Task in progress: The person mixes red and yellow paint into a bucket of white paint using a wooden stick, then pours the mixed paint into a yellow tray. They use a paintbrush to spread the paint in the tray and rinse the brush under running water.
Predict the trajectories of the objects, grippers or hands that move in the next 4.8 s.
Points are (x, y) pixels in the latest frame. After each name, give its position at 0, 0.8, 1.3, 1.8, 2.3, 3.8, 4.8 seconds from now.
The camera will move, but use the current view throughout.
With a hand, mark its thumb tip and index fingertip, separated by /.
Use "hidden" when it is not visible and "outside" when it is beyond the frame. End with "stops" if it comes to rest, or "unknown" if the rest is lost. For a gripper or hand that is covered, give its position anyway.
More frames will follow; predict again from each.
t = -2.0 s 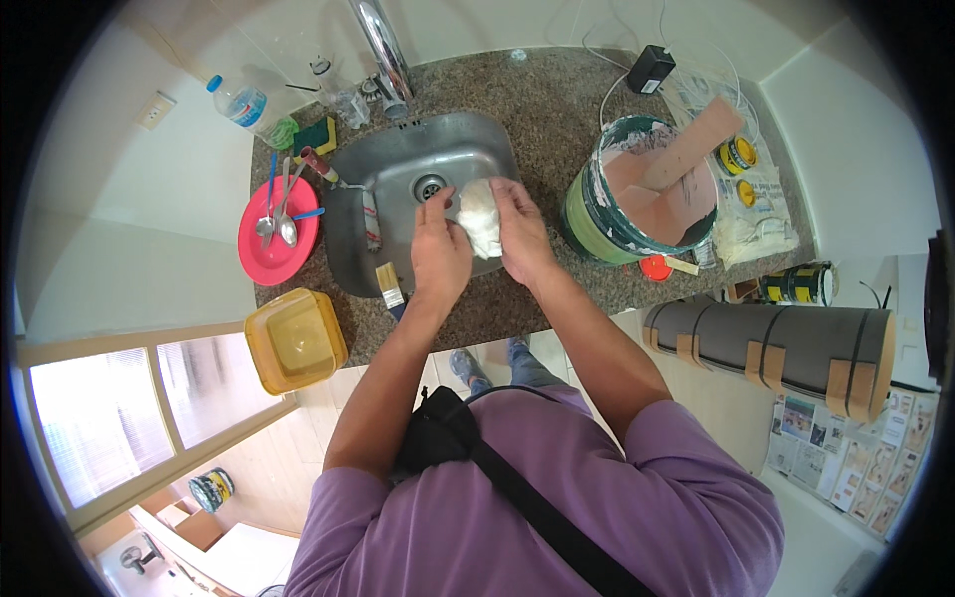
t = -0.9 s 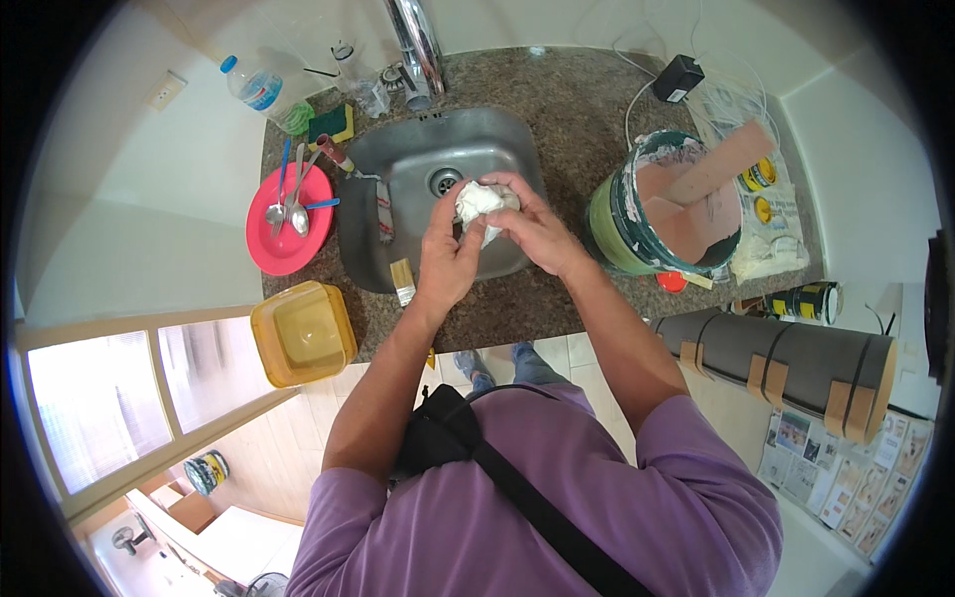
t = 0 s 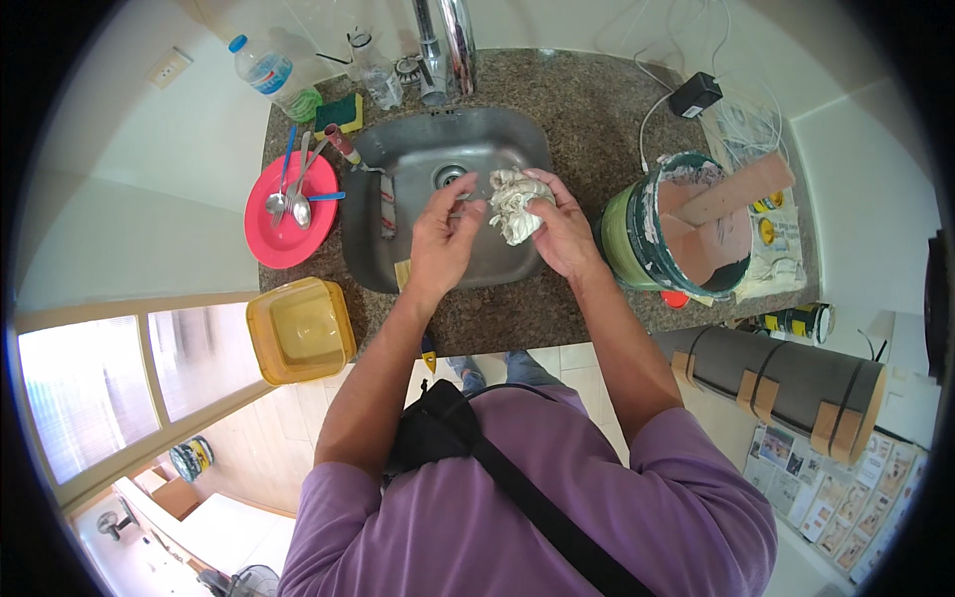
crumpled white rag: (516, 204) (566, 164) (534, 134) (538, 228) (543, 232) hidden (468, 179)
left hand: (479, 209)/(476, 183) (468, 220)/(465, 195) (441, 185)/(430, 157) (431, 59)/(420, 74) (434, 99)/(437, 109) (487, 147)/(489, 135) (476, 142)/(475, 147)
right hand: (523, 205)/(521, 172) (555, 190)/(555, 161) (542, 156)/(542, 117) (537, 237)/(544, 199) (540, 240)/(547, 204) (492, 146)/(479, 147) (470, 165)/(456, 160)

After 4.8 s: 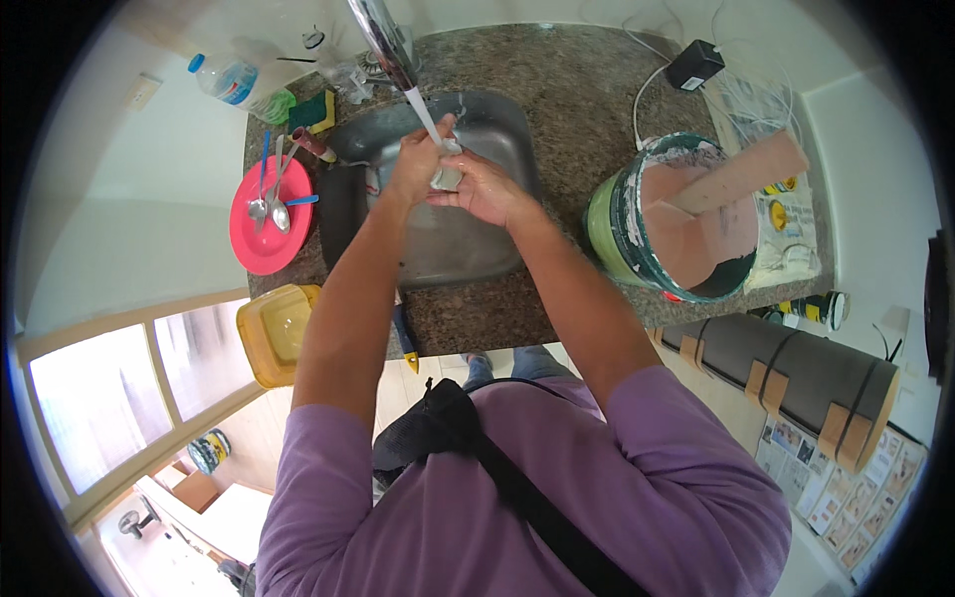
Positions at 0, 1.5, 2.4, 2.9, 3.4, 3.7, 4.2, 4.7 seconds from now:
crumpled white rag: (448, 169) (454, 166) (451, 190) (449, 204) (535, 272) (562, 289) stops
flat wooden stirring stick: (740, 173) (740, 173) (740, 173) (740, 173) (740, 173) (740, 173) (719, 166) (747, 196)
left hand: (455, 128)/(457, 133) (456, 134)/(461, 151) (433, 155)/(437, 182) (420, 164)/(437, 179) (440, 215)/(422, 190) (394, 219)/(373, 185) (660, 127)/(634, 148) (655, 140)/(636, 125)
right hand: (447, 155)/(435, 149) (434, 192)/(431, 179) (419, 230)/(441, 209) (447, 244)/(464, 203) (547, 304)/(546, 271) (618, 343)/(645, 312) (728, 166)/(724, 140) (748, 220)/(744, 191)

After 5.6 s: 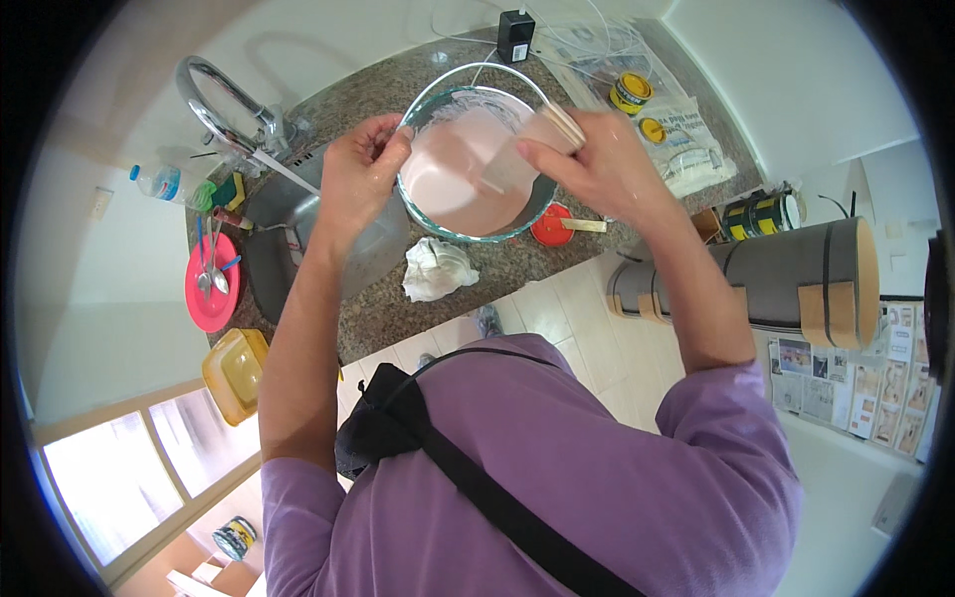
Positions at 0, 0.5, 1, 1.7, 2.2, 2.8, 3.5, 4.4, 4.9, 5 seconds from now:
green paint bucket: (475, 164) (476, 165) (494, 178) (485, 166) (459, 152) (477, 150) (315, 215) (236, 322) (226, 326) (225, 326)
flat wooden stirring stick: (533, 145) (525, 128) (519, 146) (533, 140) (510, 111) (507, 98) (266, 168) (158, 329) (153, 340) (153, 341)
round chrome tap knob: hidden hidden hidden hidden hidden (233, 153) (182, 233) hidden hidden hidden
left hand: (405, 133)/(403, 129) (415, 123)/(412, 114) (437, 140)/(431, 124) (434, 127)/(425, 114) (315, 183)/(327, 187) (265, 126)/(259, 127) (374, 330)/(303, 264) (281, 368)/(280, 332) (271, 364)/(269, 333) (272, 363)/(269, 332)
right hand: (524, 150)/(539, 140) (523, 146)/(532, 126) (516, 162)/(526, 136) (538, 145)/(550, 129) (517, 97)/(531, 95) (500, 93)/(512, 85) (249, 176)/(277, 147) (173, 344)/(180, 317) (170, 350)/(174, 328) (170, 351)/(172, 327)

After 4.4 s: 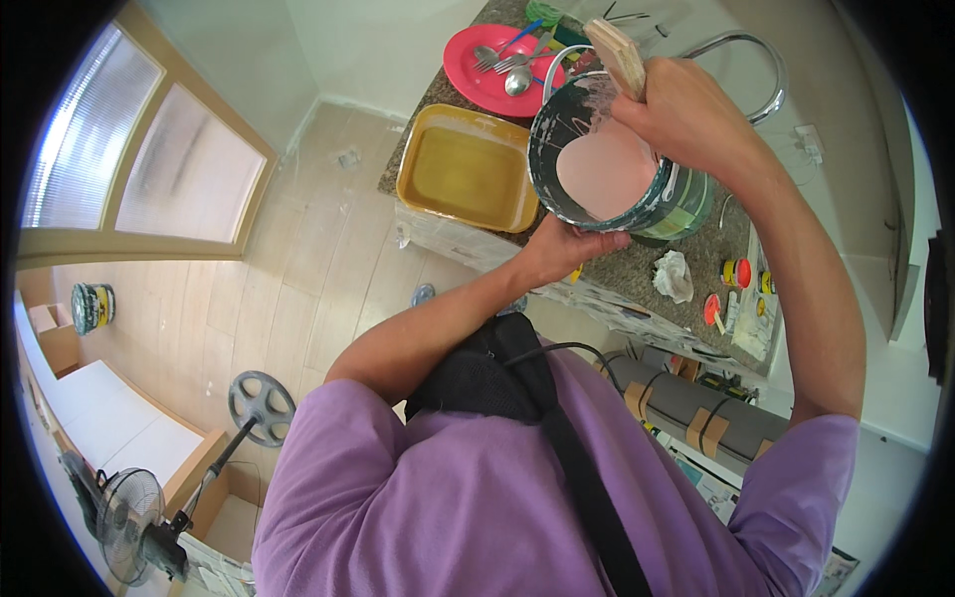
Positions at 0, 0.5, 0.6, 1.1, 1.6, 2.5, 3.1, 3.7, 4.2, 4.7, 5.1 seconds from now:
green paint bucket: (616, 161) (604, 150) (602, 148) (598, 146) (599, 147) (601, 148) (602, 148) stops
flat wooden stirring stick: (618, 67) (588, 53) (585, 52) (581, 50) (579, 49) (569, 49) stops
left hand: (625, 242)/(621, 211) (617, 228)/(615, 201) stops
right hand: (626, 103)/(658, 112) (603, 94)/(634, 98) (600, 92)/(633, 95) (596, 87)/(628, 90) (595, 87)/(627, 89) stops

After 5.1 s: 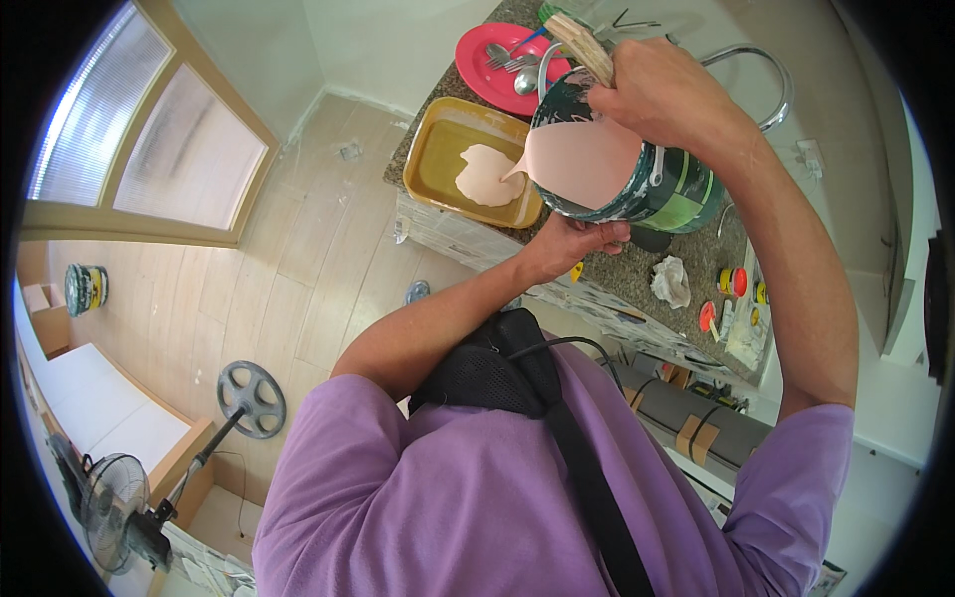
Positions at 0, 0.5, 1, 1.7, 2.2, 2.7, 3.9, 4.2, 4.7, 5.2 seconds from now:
green paint bucket: (616, 154) (619, 156) (617, 156) (617, 157) (619, 158) (621, 163) (633, 155) (640, 161) (614, 156) (615, 151)
flat wooden stirring stick: (582, 51) (582, 50) (578, 51) (577, 51) (611, 53) (588, 54) (683, 90) (707, 113) (679, 100) (674, 97)
left hand: (624, 227)/(626, 216) (623, 227)/(626, 213) (622, 226)/(626, 208) (621, 228)/(627, 211) (625, 227)/(623, 214) (623, 230)/(626, 215) (615, 234)/(610, 209) (504, 195)/(525, 166) (503, 113)/(533, 93) (505, 175)/(519, 147)
right hand: (603, 92)/(636, 97) (603, 91)/(633, 95) (601, 89)/(635, 90) (603, 89)/(634, 90) (619, 95)/(654, 98) (604, 94)/(632, 99) (676, 95)/(687, 98) (695, 121)/(692, 112) (658, 108)/(667, 110) (648, 105)/(665, 109)

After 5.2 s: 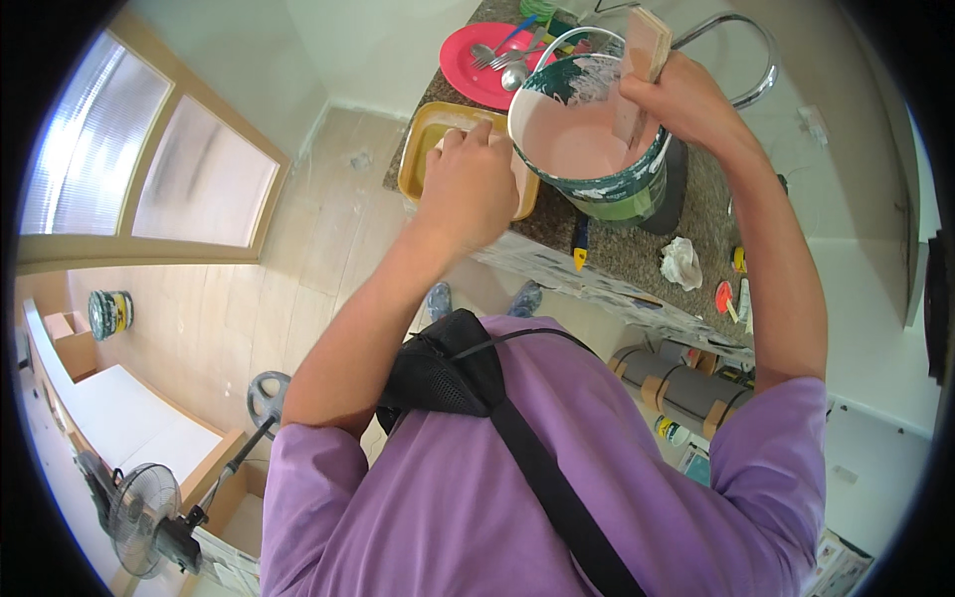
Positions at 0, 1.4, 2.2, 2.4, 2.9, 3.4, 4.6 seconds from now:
green paint bucket: (592, 134) (751, 204) (800, 205) stops
flat wooden stirring stick: (640, 72) (785, 225) (802, 230) stops
yellow plastic tray: (463, 157) (471, 161) (602, 151) (666, 150) (707, 146) (706, 140) (531, 165)
left hand: (493, 171)/(506, 142) (379, 166)/(405, 123) (486, 122)/(510, 82) (547, 115)/(574, 79) (601, 121)/(617, 83) (600, 117)/(615, 78) (426, 166)/(424, 114)
right hand: (626, 84)/(648, 87) (779, 217)/(772, 225) (707, 181)/(694, 178) (697, 91)/(691, 85) (634, 62)/(628, 62) (636, 66)/(627, 62) (578, 250)/(570, 239)

